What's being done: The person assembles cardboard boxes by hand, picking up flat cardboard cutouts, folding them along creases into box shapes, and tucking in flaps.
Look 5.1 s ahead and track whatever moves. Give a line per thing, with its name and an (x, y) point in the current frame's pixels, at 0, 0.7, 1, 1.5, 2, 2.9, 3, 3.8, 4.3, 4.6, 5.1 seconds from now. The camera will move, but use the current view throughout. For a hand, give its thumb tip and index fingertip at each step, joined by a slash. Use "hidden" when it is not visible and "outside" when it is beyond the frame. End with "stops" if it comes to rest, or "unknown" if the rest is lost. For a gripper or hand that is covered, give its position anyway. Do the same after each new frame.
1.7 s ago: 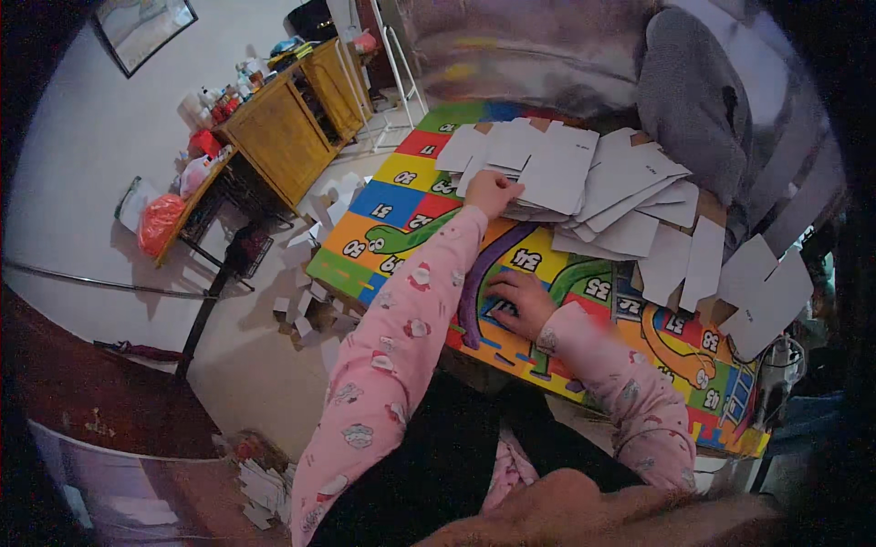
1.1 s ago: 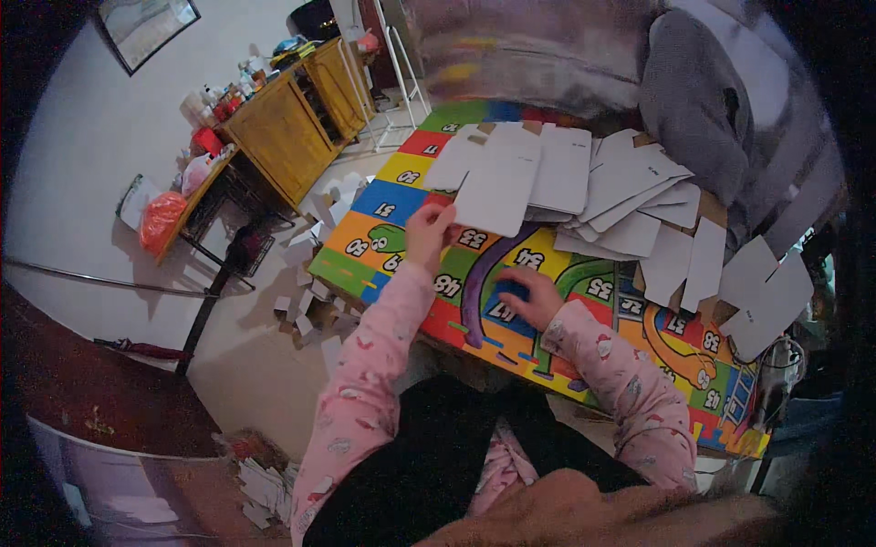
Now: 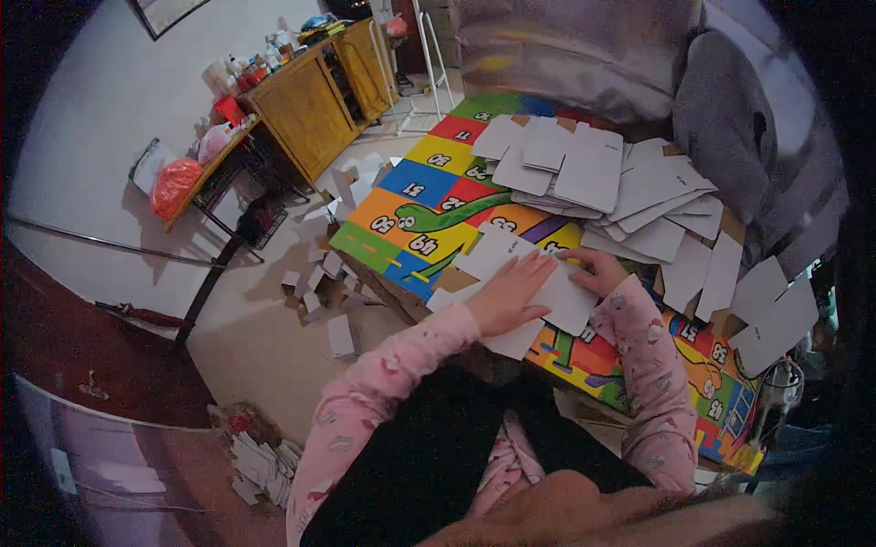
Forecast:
white cardboard box blank: (520, 284) (521, 289) (516, 288) (517, 287) (525, 288) (486, 287) (493, 282) (514, 288) stops
left hand: (543, 311)/(553, 268) (507, 280)/(493, 238) (535, 371)/(551, 319) (489, 347)/(501, 293) (486, 340)/(498, 293) (425, 303)/(414, 264) (421, 294)/(401, 254) (518, 310)/(526, 263) (510, 282)/(494, 233) (519, 347)/(515, 289) (491, 326)/(478, 276)
right hand: (578, 280)/(562, 260) (576, 282)/(564, 260) (577, 282)/(566, 260) (551, 273)/(546, 246) (549, 305)/(568, 260) (552, 322)/(545, 285) (562, 307)/(555, 272) (534, 306)/(540, 265) (537, 301)/(544, 265) (537, 298)/(542, 265) (548, 284)/(545, 261)

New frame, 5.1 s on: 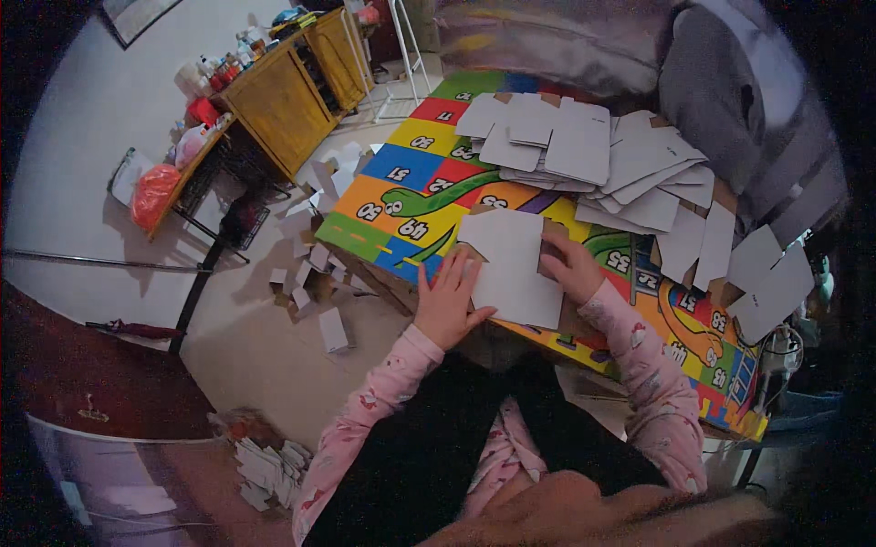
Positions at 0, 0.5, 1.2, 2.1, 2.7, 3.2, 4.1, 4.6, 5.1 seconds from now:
white cardboard box blank: (509, 265) (520, 266) (520, 263) (505, 249) (498, 264) (503, 260) (506, 305) (517, 311) (469, 322)
left hand: (489, 308)/(472, 258) (511, 304)/(496, 250) (518, 308)/(512, 253) (508, 301)/(504, 261) (500, 305)/(504, 276) (475, 285)/(469, 255) (445, 340)/(458, 290) (478, 313)/(493, 266) (438, 320)/(438, 266)
right hand: (544, 261)/(539, 238) (557, 232)/(547, 234) (556, 237)/(544, 237) (535, 271)/(522, 267) (548, 271)/(545, 239) (527, 303)/(520, 261) (545, 318)/(534, 291) (551, 325)/(539, 298) (507, 336)/(511, 288)

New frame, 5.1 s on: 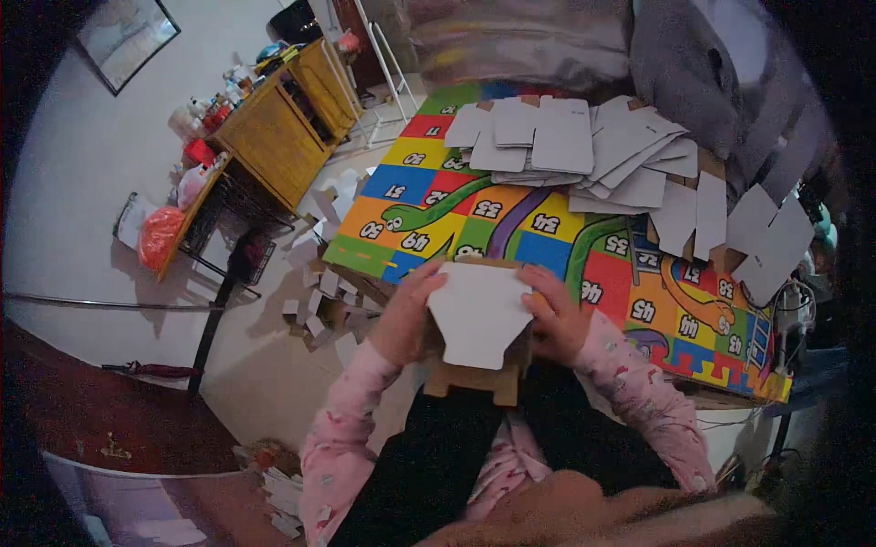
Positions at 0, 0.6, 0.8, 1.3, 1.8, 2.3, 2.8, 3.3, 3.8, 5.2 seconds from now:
white cardboard box blank: (479, 323) (476, 322) (514, 308) (528, 302) (526, 327) (533, 307) (537, 289) (533, 284) stops
left hand: (449, 325)/(443, 273) (450, 347)/(444, 280) (481, 337)/(484, 263) (493, 335)/(490, 259) (493, 328)/(503, 271) (498, 330)/(496, 260) (498, 323)/(498, 245) (502, 315)/(497, 237) (515, 273)/(491, 186) (512, 257)/(502, 201)
right hand: (518, 332)/(515, 284) (513, 363)/(529, 277) (542, 350)/(569, 268) (551, 356)/(567, 282) (551, 360)/(555, 300) (552, 356)/(561, 294) (554, 333)/(576, 264) (560, 307)/(585, 223) (559, 304)/(578, 230) (567, 276)/(575, 227)

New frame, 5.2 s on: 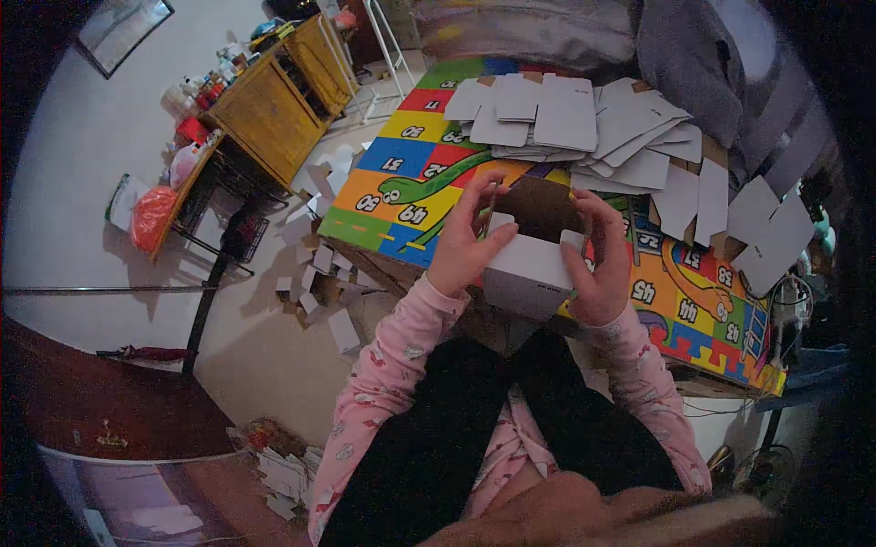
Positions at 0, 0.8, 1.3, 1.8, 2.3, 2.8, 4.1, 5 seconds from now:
left hand: (512, 231)/(503, 174) (511, 232)/(510, 178) (507, 235)/(499, 179) (509, 244)/(494, 194) (507, 248)/(505, 206) (511, 250)/(516, 215) (506, 224)/(523, 207) (508, 226)/(521, 210)
right hand: (569, 252)/(578, 203) (568, 254)/(570, 199) (567, 254)/(563, 201) (570, 247)/(555, 203) (556, 244)/(544, 195) (554, 244)/(544, 197) (557, 285)/(581, 221) (538, 290)/(553, 234)

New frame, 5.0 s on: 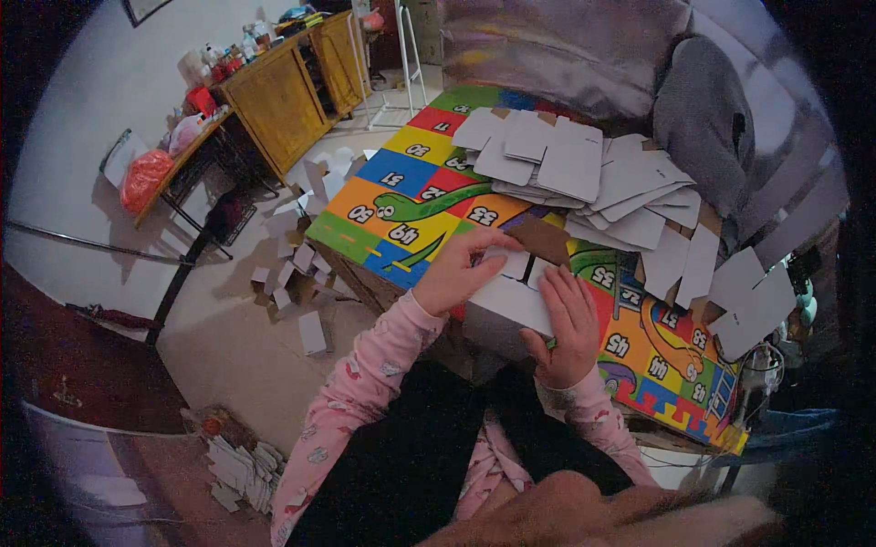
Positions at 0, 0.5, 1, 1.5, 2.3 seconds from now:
left hand: (497, 263)/(513, 250) (501, 276)/(509, 254) (525, 328)/(530, 283) (521, 330)/(529, 282) (518, 332)/(525, 286)

